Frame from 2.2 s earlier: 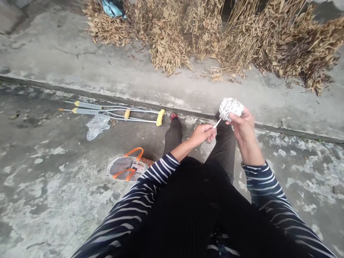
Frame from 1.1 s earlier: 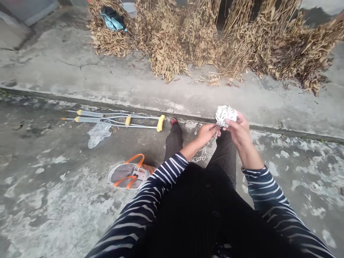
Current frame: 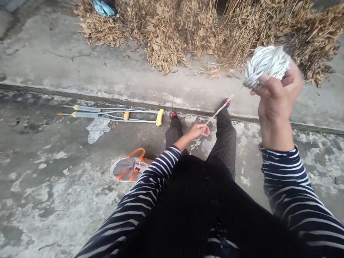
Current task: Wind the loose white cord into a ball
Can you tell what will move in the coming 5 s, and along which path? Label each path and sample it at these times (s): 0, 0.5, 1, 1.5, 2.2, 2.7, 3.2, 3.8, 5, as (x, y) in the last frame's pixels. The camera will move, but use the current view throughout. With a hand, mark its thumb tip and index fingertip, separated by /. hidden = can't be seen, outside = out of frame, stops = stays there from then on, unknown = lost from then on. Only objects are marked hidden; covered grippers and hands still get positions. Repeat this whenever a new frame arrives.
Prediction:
ball of white cord: (266, 67) (271, 54) (277, 38) (243, 79) (242, 75) (242, 71) (239, 89) (215, 123) (224, 120)
left hand: (210, 127)/(208, 132) (205, 131)/(204, 131) (206, 120)/(207, 112) (220, 111)/(221, 114) (197, 130)/(197, 133) (222, 106)/(222, 99) (213, 124)/(213, 129) (208, 107)/(209, 113) (212, 119)/(211, 123)

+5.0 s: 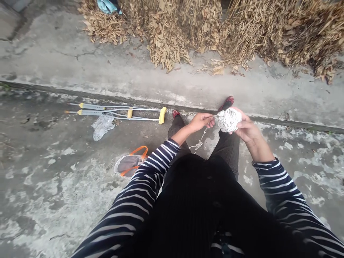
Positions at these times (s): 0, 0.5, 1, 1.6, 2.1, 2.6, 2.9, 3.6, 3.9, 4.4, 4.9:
ball of white cord: (228, 120) (278, 87) (296, 73) outside (238, 101) (241, 112) (240, 121) (239, 114) (235, 116) (260, 109) (322, 77)
left hand: (215, 118)/(215, 122) (209, 130)/(208, 132) (206, 108)/(208, 112) (209, 108)/(211, 110) (228, 104)/(229, 94) (216, 112)/(218, 111) (217, 118)/(219, 117) (213, 119)/(217, 110) (226, 117)/(230, 111) (207, 127)/(209, 129) (200, 132)/(203, 131)
right hand: (233, 126)/(228, 110) (275, 97)/(282, 73) unknown

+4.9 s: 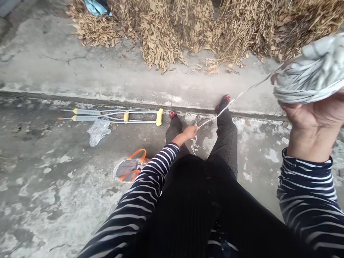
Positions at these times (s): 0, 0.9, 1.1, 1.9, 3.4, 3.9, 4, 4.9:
ball of white cord: (312, 72) (248, 100) (251, 98) hidden (215, 131) (222, 121) (218, 122) (256, 87)
left hand: (197, 131)/(201, 130) (209, 119)/(209, 122) (207, 120)/(206, 125) (193, 132)/(197, 130) (210, 116)/(202, 123) (212, 121)/(212, 115) (214, 122)/(213, 118) (200, 127)/(201, 131)
right hand: (312, 78)/(294, 61) (258, 106)/(248, 95) (264, 104)/(253, 90) unknown

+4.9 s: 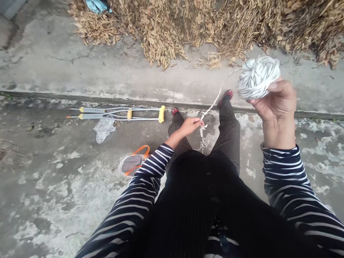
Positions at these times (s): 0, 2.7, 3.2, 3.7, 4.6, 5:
ball of white cord: (259, 78) hidden hidden (284, 12) (336, 27) outside
left hand: (201, 123)/(203, 127) (212, 124)/(215, 130) (185, 120)/(186, 128) (211, 113)/(211, 105) (202, 117)/(203, 119) (197, 123)/(199, 122)

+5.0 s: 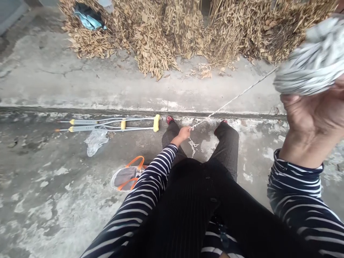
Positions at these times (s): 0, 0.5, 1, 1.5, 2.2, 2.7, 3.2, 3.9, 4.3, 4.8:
ball of white cord: (312, 61) (239, 110) (231, 132) (221, 137) (223, 141) (234, 128) (230, 136) (236, 109) (243, 106) (240, 117)
left hand: (191, 131)/(194, 130) (216, 106)/(219, 102) (221, 121)/(223, 121) (209, 120)/(208, 123) (208, 125)/(202, 132) (209, 128)/(209, 133) (216, 121)/(214, 126) (199, 143)/(197, 150) (204, 137)/(205, 135) (222, 114)/(222, 117)
right hand: (309, 72)/(299, 44) (245, 113)/(231, 96) (239, 136)/(228, 117) (226, 138)/(214, 127) (233, 143)/(217, 127) (243, 128)/(227, 117) (236, 136)/(222, 122) (236, 113)/(241, 102) (249, 109)/(242, 94) (245, 118)/(236, 109)

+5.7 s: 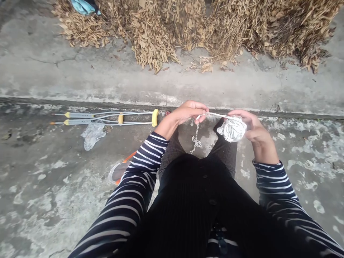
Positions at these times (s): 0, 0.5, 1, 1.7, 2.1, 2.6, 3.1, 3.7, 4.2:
ball of white cord: (233, 129) (244, 104) (253, 96) (237, 95) (231, 91) (227, 85) (226, 79) (219, 88) (213, 116)
left hand: (208, 113)/(207, 115) (198, 124)/(196, 127) (195, 134)/(196, 133) (221, 114)/(220, 117) (219, 111)/(218, 116) (219, 112)/(219, 115) (212, 106)/(212, 109) (207, 115)/(206, 119) (201, 105)/(203, 112)
right hand: (238, 137)/(229, 115) (241, 109)/(249, 100) (261, 99)/(255, 89) (242, 96)/(239, 89) (230, 96)/(236, 85) (221, 94)/(237, 78) (218, 92)/(235, 66) (214, 101)/(218, 81) (213, 125)/(208, 109)

